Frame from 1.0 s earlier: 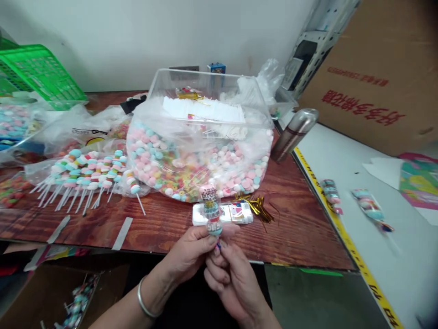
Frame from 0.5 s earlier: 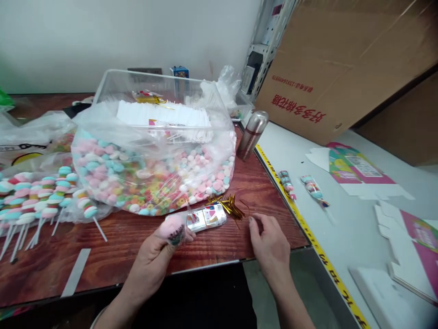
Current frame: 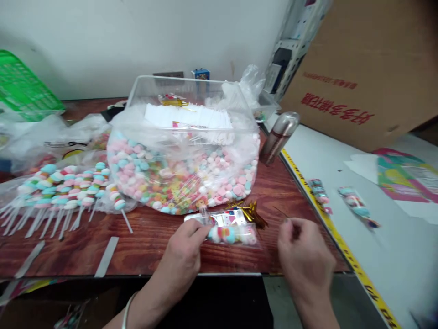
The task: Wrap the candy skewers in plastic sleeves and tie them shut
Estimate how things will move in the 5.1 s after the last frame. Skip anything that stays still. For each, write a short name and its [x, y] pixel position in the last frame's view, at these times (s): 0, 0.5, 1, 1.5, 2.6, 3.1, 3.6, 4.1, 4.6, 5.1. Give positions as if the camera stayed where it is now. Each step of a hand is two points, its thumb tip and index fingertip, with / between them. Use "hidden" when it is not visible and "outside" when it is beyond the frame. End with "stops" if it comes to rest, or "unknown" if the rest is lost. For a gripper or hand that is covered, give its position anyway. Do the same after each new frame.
candy skewer in plastic sleeve: [227, 235] [231, 221] [224, 207] [224, 207] [240, 255] [109, 276] hidden hidden hidden hidden
gold twist tie: [283, 214] [251, 222] [214, 231] [216, 232] hidden hidden hidden hidden hidden hidden
empty printed plastic sleeve: [222, 218] [222, 218] [222, 218] [222, 218] [222, 218] [222, 218] [222, 218] [214, 218] [214, 221] [208, 223]
left hand: [200, 236]/[217, 230] [214, 240]/[221, 229] [216, 223]/[219, 222] [212, 227]/[221, 226] [215, 275]/[233, 258] [119, 287]/[131, 262] [103, 326]/outside [207, 231]/[210, 213] [202, 216]/[202, 214] [184, 222]/[181, 221]
right hand: [283, 220]/[283, 222] [217, 238]/[216, 240] [218, 228]/[222, 218] [221, 231]/[218, 231] [244, 264]/[242, 276] [177, 277]/[182, 276] [233, 227]/[234, 223] [214, 222]/[210, 224] [220, 226]/[215, 214] [221, 223]/[216, 214]

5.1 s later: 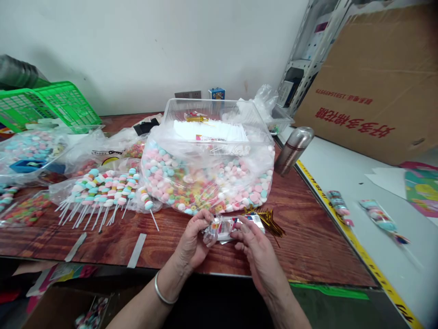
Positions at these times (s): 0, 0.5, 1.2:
empty printed plastic sleeve: [229, 227] [224, 223] [220, 226]
left hand: [211, 221]/[208, 221] [224, 230]/[227, 221] [203, 214]/[201, 222]
right hand: [244, 225]/[238, 218] [237, 230]/[236, 228] [239, 235]/[238, 237]

